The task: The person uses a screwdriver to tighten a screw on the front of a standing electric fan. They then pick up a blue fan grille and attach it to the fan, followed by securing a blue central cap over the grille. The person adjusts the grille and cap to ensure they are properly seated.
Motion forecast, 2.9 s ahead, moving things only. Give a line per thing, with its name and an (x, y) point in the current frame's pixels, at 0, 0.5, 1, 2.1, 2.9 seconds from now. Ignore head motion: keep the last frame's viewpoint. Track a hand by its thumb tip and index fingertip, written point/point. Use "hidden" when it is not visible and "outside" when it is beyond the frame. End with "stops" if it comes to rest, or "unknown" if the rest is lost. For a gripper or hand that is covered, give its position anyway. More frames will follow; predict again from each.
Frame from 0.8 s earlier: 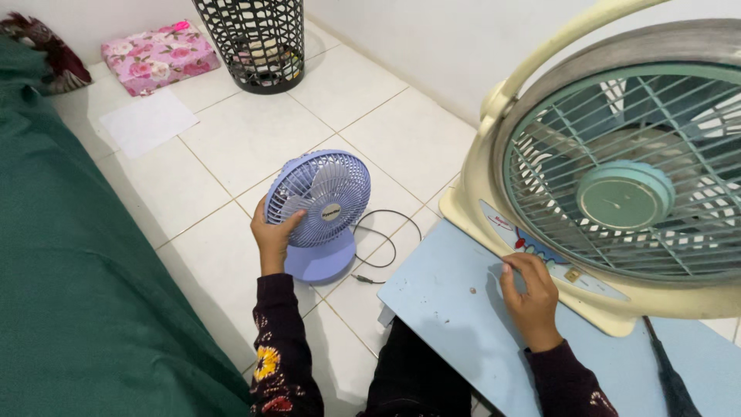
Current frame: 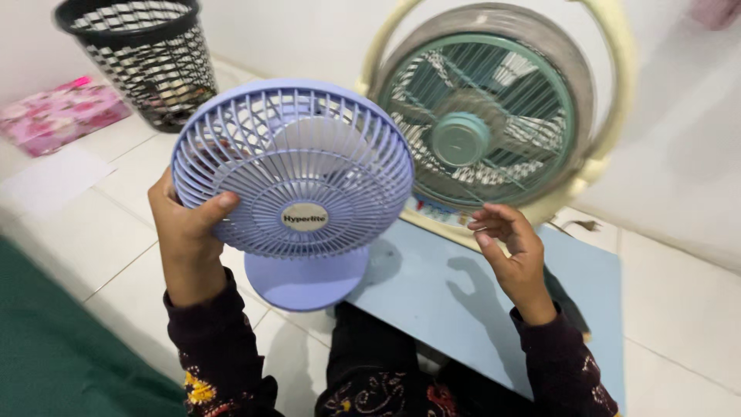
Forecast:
small lavender-blue desk fan: (298, 191) (482, 247) (557, 258) (641, 259) (661, 260)
dark green-handled screwdriver: (562, 300) hidden hidden (656, 388) (437, 272)
left hand: (232, 194)/(220, 144) (444, 222)/(444, 172) (511, 237)/(510, 181) (605, 238)/(598, 190) (398, 233)/(395, 221)
right hand: (483, 236)/(487, 209) (554, 290)/(563, 272) (634, 320)/(637, 320) (675, 410)/(688, 406) (458, 292)/(459, 270)

